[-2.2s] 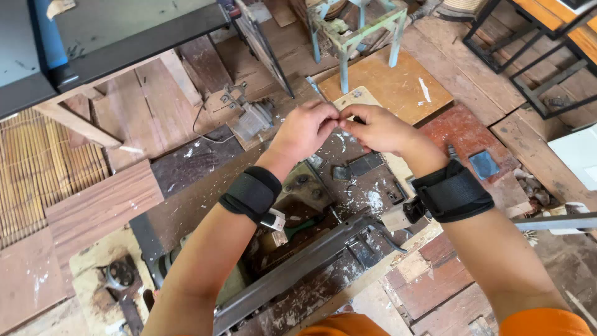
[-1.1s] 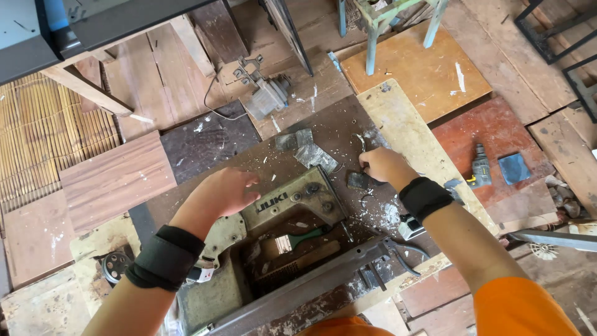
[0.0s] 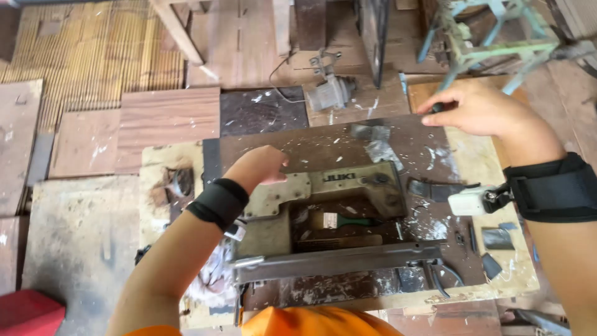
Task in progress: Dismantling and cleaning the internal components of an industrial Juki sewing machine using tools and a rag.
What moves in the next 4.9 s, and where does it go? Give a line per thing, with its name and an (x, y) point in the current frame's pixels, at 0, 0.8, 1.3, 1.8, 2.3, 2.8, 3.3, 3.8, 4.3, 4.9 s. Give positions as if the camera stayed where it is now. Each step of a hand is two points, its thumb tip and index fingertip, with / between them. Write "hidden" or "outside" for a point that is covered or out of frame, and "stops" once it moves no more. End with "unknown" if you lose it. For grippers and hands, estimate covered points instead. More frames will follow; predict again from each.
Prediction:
black-handled screwdriver: (438, 108) (260, 180) (260, 180) (264, 184) (264, 183) (264, 180) hidden hidden hidden (261, 175)
left hand: (284, 179)/(285, 164) (266, 206)/(273, 184) (267, 206)/(277, 181) (275, 186)/(277, 181) (277, 193)/(273, 180) (275, 195)/(269, 182) (270, 205)/(267, 183) (270, 203)/(264, 175) (268, 197)/(272, 180) (273, 200)/(269, 182)
right hand: (426, 124)/(422, 112) (254, 182)/(260, 174) (251, 178)/(264, 172) (258, 191)/(268, 176) (258, 187)/(271, 178) (257, 186)/(271, 177) (264, 195)/(268, 182) (263, 197)/(264, 185) (259, 187)/(252, 167) (246, 188)/(274, 181)

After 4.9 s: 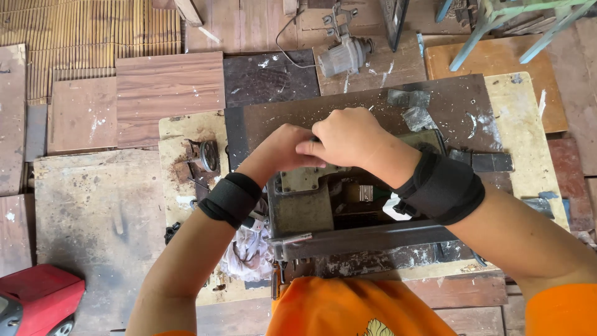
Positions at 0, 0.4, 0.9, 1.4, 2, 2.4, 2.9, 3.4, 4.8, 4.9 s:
black-handled screwdriver: (316, 141) (314, 146) (321, 148) (317, 147) (323, 144) (319, 147) (319, 147) (320, 147) (308, 155) (309, 150)
left hand: (323, 169)/(315, 150) (315, 161)/(315, 151) (319, 160)/(319, 148) (314, 163)/(313, 155) (323, 168)/(320, 151) (319, 166)/(316, 155) (315, 165)/(312, 156) (319, 167)/(317, 152) (311, 160)/(299, 148) (313, 157)/(301, 143)
right hand: (302, 155)/(329, 148) (315, 149)/(318, 141) (323, 147)/(322, 138) (311, 149)/(316, 142) (305, 154)/(319, 139) (311, 153)/(315, 142) (315, 155)/(316, 137) (308, 158)/(324, 135) (310, 153)/(307, 148) (310, 156)/(304, 152)

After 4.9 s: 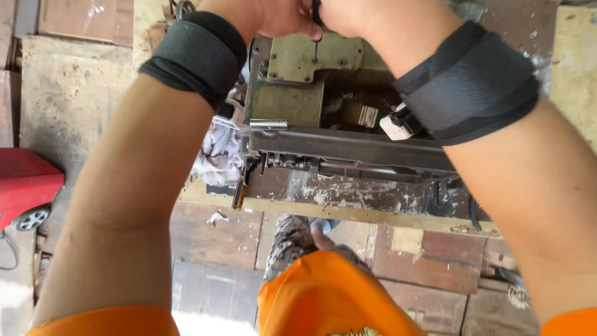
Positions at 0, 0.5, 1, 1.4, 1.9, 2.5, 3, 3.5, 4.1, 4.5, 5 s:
black-handled screwdriver: (316, 16) (319, 30) (319, 40) (319, 28) (325, 33) (332, 39) (350, 30) outside outside outside outside
left hand: (321, 38)/(311, 20) (319, 49)/(313, 31) (324, 54)/(326, 34) (333, 51)/(330, 28) (333, 59)/(336, 33) (325, 67)/(333, 35) (324, 64)/(326, 58) (376, 11)/(378, 4) (548, 45)/(548, 41) (516, 78)/(520, 68) (505, 70)/(505, 65)
right hand: (316, 23)/(311, 19) (337, 22)/(314, 27) (307, 21)/outside (322, 19)/(332, 4) (325, 21)/(339, 7) (334, 21)/(345, 10) (357, 8)/outside outside outside outside outside

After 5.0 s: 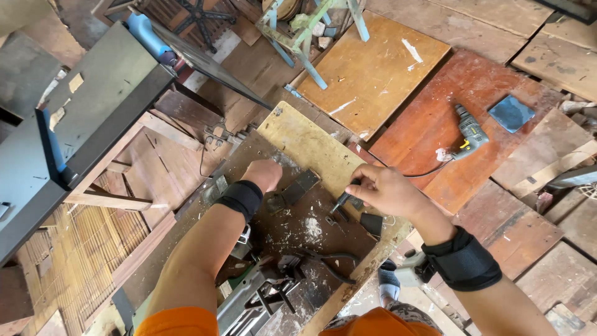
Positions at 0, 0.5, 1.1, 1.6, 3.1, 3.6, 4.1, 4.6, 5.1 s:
black-handled screwdriver: (344, 197) (348, 198) (226, 235) outside outside outside outside outside hidden
left hand: (271, 183)/(271, 179) (275, 186)/(275, 179) (197, 238)/(192, 234) outside/(143, 335) outside/(141, 329) outside/(141, 326) outside/(141, 324) outside/(144, 324) outside/(148, 332)
right hand: (349, 191)/(356, 185) (351, 196)/(358, 190) (228, 238)/(234, 221) outside outside outside outside outside outside

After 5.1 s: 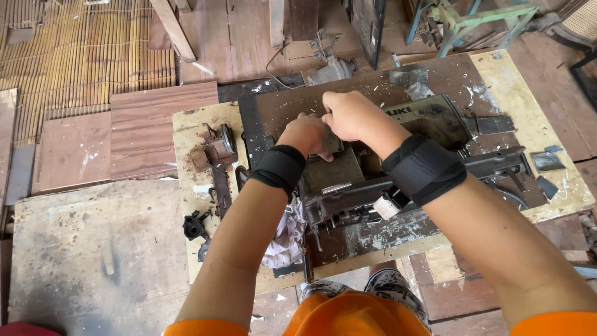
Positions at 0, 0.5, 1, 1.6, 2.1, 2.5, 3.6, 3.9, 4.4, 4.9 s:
left hand: (328, 164)/(321, 129) (330, 161)/(332, 119) (346, 141)/(342, 127) (349, 140)/(340, 125) (351, 136)/(350, 122) (354, 137)/(348, 125) (350, 132)/(346, 120) (351, 133)/(348, 119) (343, 147)/(339, 131) (339, 143)/(334, 139)
right hand: (323, 117)/(332, 111) (346, 123)/(342, 119) (344, 116)/(351, 104) (340, 117)/(358, 113) (354, 117)/(356, 110) (348, 109)/(360, 110) (349, 113)/(351, 101) (349, 111)/(351, 106) (350, 116)/(349, 108) (362, 120)/(357, 115)

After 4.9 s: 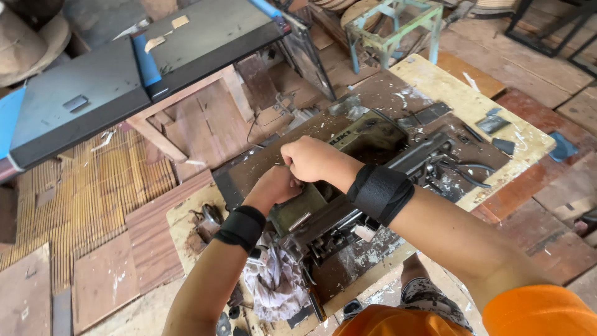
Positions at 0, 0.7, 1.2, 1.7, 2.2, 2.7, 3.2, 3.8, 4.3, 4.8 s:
black-handled screwdriver: (293, 177) hidden hidden hidden hidden hidden hidden (330, 176) (365, 152) (405, 123)
left hand: (297, 188)/(292, 186) (302, 182)/(295, 180) (303, 185)/(294, 180) (300, 184)/(293, 183) (298, 189)/(291, 186) (295, 189)/(291, 187) (296, 188)/(294, 187) (295, 189)/(291, 190) (293, 144)/(286, 142) (357, 104)/(352, 97)
right hand: (296, 165)/(291, 163) (333, 173)/(337, 164) (332, 174)/(339, 169) (332, 174)/(340, 169) (331, 176)/(339, 172) (330, 175)/(339, 171) (331, 176)/(339, 172) (330, 178)/(338, 173) (330, 176)/(337, 170) (411, 102)/(415, 107)

